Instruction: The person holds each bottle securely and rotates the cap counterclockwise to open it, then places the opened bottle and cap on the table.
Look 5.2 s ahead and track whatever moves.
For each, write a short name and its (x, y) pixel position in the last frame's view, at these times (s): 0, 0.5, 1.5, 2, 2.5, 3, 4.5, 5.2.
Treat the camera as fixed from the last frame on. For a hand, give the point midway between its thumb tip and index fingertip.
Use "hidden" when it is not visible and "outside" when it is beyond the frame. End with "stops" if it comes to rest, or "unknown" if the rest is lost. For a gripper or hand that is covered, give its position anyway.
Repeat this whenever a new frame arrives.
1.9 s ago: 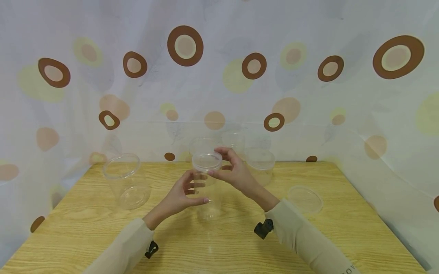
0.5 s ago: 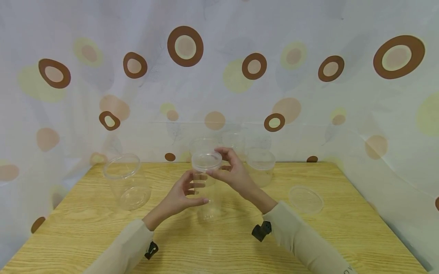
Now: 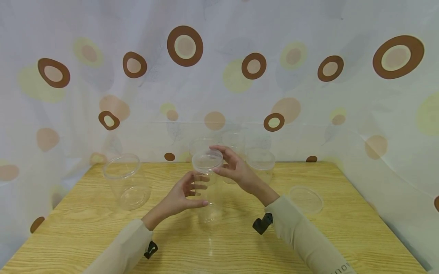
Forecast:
narrow clear plastic jar: (209, 193) (208, 193) (184, 176) (175, 164) (171, 160) stops
small clear plastic lid: (207, 160) (210, 156) (244, 159) (258, 172) (260, 187) (264, 198) (268, 202) (266, 203)
left hand: (212, 185) (211, 186) (190, 171) (180, 161) (175, 157) (175, 157) (172, 152) (172, 143)
right hand: (217, 157) (219, 153) (250, 156) (259, 169) (261, 183) (263, 194) (262, 189) (254, 160)

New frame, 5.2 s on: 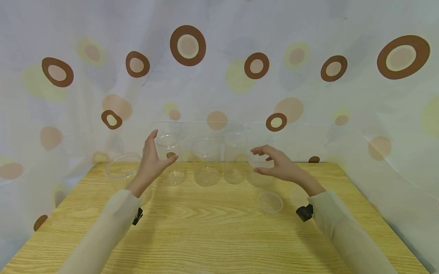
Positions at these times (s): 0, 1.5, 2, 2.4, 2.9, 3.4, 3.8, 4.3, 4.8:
left hand: (175, 142) (204, 157) (204, 157) (205, 158) (206, 161) (206, 161) (205, 160) (205, 161) (207, 167)
right hand: (256, 160) (219, 140) (216, 142) (216, 144) (215, 146) (215, 145) (214, 144) (216, 145) (219, 150)

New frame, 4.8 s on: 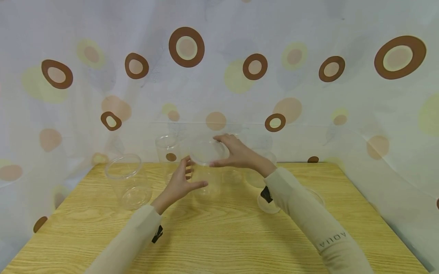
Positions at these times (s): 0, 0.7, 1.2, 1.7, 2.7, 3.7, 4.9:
wide clear plastic jar: (209, 172) (214, 182) (215, 187) (214, 187) (216, 191) stops
wide clear plastic lid: (209, 151) (214, 160) (216, 162) (214, 161) (216, 164) stops
left hand: (207, 167) (211, 174) (213, 177) (215, 176) (216, 179) stops
right hand: (218, 150) (222, 157) (223, 159) (221, 158) (223, 161) stops

